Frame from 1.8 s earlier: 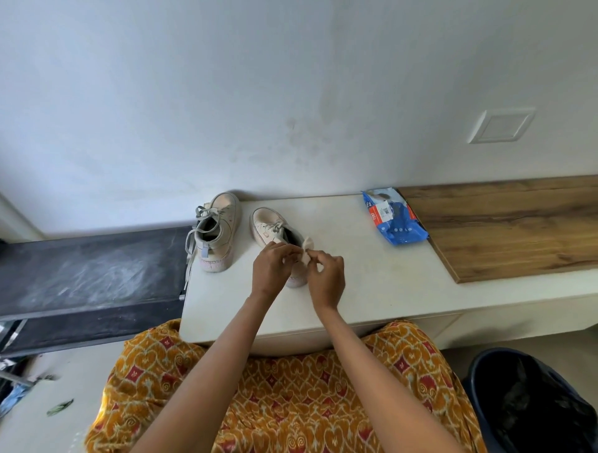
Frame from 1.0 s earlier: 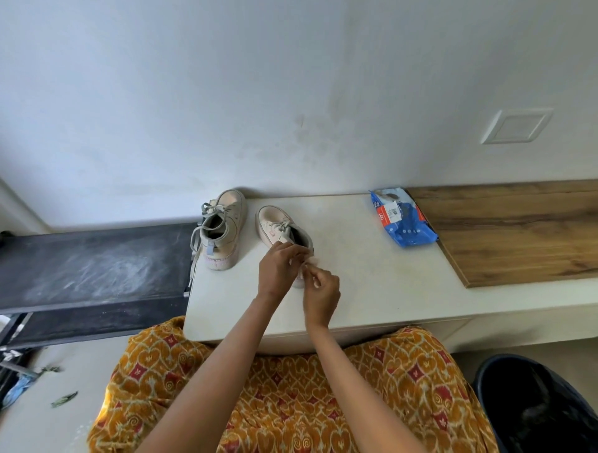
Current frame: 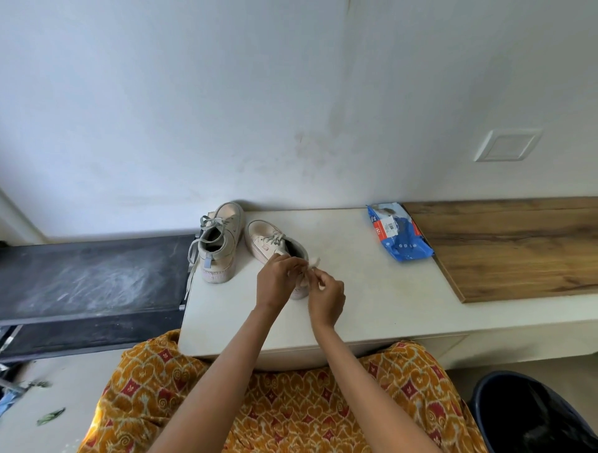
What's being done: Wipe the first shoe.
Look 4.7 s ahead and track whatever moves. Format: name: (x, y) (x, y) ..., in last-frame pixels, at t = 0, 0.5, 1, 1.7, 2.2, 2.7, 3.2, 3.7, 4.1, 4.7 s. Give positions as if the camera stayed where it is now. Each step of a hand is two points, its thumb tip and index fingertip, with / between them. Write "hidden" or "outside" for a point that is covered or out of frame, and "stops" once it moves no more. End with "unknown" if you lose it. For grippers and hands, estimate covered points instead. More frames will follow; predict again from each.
beige high-top sneaker: (279, 254) (279, 252) (279, 252) (289, 261) (286, 261) (287, 261) (288, 259) (287, 263) (292, 268) (293, 268)
crumpled white wet wipe: (312, 265) (311, 275) (300, 288) (335, 270) (339, 263) (341, 270) (338, 275) (339, 251) (344, 247) (341, 262)
left hand: (299, 269)/(304, 265) (299, 268)/(306, 264) (299, 264)/(305, 258) (325, 251)/(335, 249) (320, 253)/(325, 254) (319, 272)/(330, 257) (321, 273)/(330, 253) (323, 269)/(328, 252) (334, 267)/(332, 248) (325, 274)/(327, 255)
right hand: (310, 271)/(311, 270) (314, 277)/(314, 276) (302, 285)/(301, 282) (338, 275)/(337, 273) (339, 264)/(339, 265) (342, 272)/(341, 274) (344, 272)/(342, 274) (338, 253)/(338, 253) (344, 247)/(341, 248) (342, 264)/(343, 262)

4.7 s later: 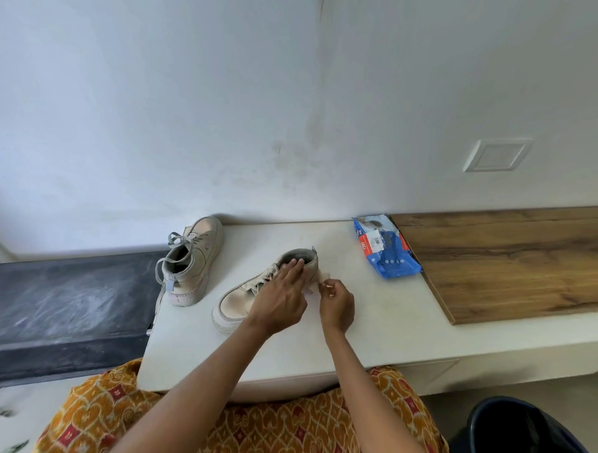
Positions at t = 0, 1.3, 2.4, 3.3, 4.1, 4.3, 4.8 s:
crumpled white wet wipe: (322, 281) (303, 255) (307, 289) (314, 271) (318, 260) (320, 269) (325, 266)
left hand: (301, 296)/(304, 275) (305, 295)/(306, 268) (279, 286)/(287, 267) (283, 290)/(288, 269) (284, 283)/(287, 269) stops
right hand: (323, 284)/(325, 280) (309, 256)/(307, 253) (313, 293)/(312, 290) (314, 273)/(314, 274) (317, 260)/(321, 261) (318, 267)/(323, 268) (329, 264)/(328, 259)

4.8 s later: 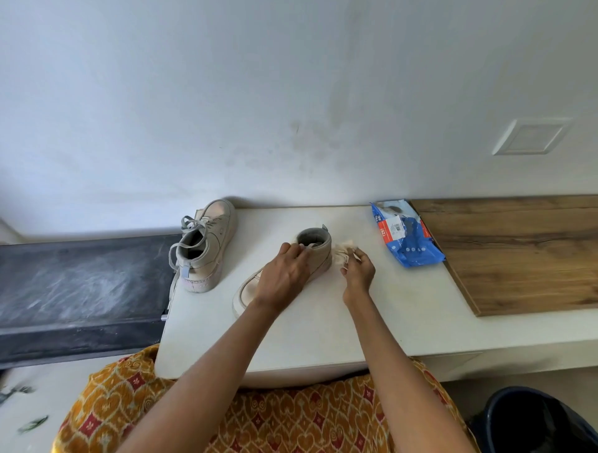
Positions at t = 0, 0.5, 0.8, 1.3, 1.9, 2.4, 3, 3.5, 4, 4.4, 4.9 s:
beige high-top sneaker: (285, 273) (297, 273) (307, 246) (297, 256) (300, 256) (307, 263) (310, 264) (316, 266) (312, 261) (298, 254) (293, 246)
crumpled white wet wipe: (344, 253) (348, 244) (338, 189) (303, 235) (309, 229) (319, 196) (322, 195) (337, 206) (319, 232) (308, 205) (304, 264)
left hand: (302, 271)/(307, 257) (317, 238)/(318, 242) (306, 216)/(302, 218) (290, 238)/(285, 239) (292, 238)/(288, 237) (304, 240)/(285, 223) (319, 243)/(314, 216) (322, 228)/(320, 222) (303, 213)/(301, 213) (289, 213)/(282, 214) (283, 217)/(272, 209)
right hand: (348, 251)/(347, 246) (357, 238)/(357, 234) (354, 183)/(342, 170) (310, 235)/(305, 223) (317, 230)/(317, 217) (323, 199)/(327, 187) (329, 191)/(330, 186) (347, 203)/(349, 201) (334, 230)/(331, 224) (324, 205)/(319, 199) (312, 271)/(309, 254)

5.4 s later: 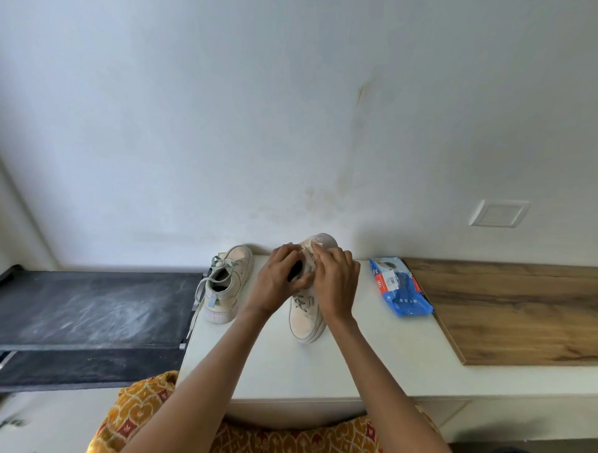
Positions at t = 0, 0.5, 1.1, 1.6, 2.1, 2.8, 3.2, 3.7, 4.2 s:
beige high-top sneaker: (307, 290) (300, 284) (292, 306) (299, 313) (297, 313) (300, 315) (300, 317) (301, 321) (306, 322)
crumpled white wet wipe: (310, 255) (316, 277) (308, 300) (313, 320) (303, 329) (344, 311) (309, 318) (317, 314) (317, 323)
left hand: (311, 271)/(302, 260) (301, 270)/(299, 247) (295, 277)/(283, 267) (299, 280)/(292, 280) (289, 280)/(291, 280) (308, 283)/(309, 283) (310, 283)/(311, 286) (317, 289)/(321, 290) (321, 300)/(325, 300)
right hand: (316, 260)/(316, 246) (323, 276)/(321, 266) (316, 297)/(313, 290) (323, 337)/(317, 325) (307, 324)/(305, 322) (337, 306)/(333, 301) (318, 323)/(313, 316) (328, 321)/(324, 313) (325, 326)/(324, 323)

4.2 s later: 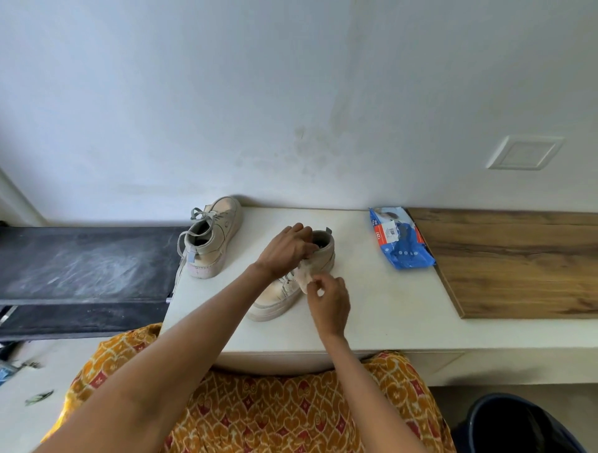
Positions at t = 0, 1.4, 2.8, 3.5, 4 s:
beige high-top sneaker: (292, 277) (293, 273) (289, 268) stops
crumpled white wet wipe: (305, 278) (340, 251) (317, 276) (283, 301) (297, 284)
left hand: (308, 255)/(313, 255) (304, 255)/(300, 249) (298, 253)/(297, 249) (297, 262)/(301, 237) (258, 258)/(251, 270)
right hand: (312, 281)/(312, 279) (340, 250)/(340, 251) (318, 277)/(317, 278) (285, 301)/(281, 306) (292, 288)/(288, 291)

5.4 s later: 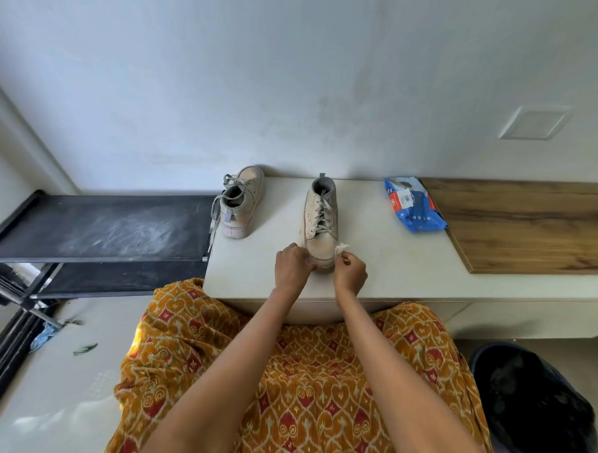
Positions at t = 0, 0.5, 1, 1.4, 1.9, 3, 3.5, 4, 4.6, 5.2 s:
beige high-top sneaker: (320, 222) (324, 222) (325, 221) (331, 220) (340, 222) (330, 219) (328, 218) stops
crumpled white wet wipe: (341, 249) (350, 246) (348, 252) (368, 249) (365, 251) (307, 224) (283, 193) (296, 200) (303, 216) (319, 210)
left hand: (317, 265)/(308, 260) (318, 261)/(312, 251) (322, 266)/(317, 258) (344, 268)/(343, 243) (326, 260)/(335, 254) (311, 227)/(308, 235) (284, 195)/(287, 199) (294, 206)/(296, 201) (300, 222)/(302, 224) (321, 216)/(322, 222)
right hand: (339, 256)/(333, 260) (354, 244)/(345, 254) (354, 251)/(351, 254) (372, 256)/(368, 255) (362, 248)/(359, 262) (336, 213)/(331, 205) (319, 198)/(319, 191) (319, 194)/(318, 187) (318, 195)/(319, 190) (325, 193)/(327, 191)

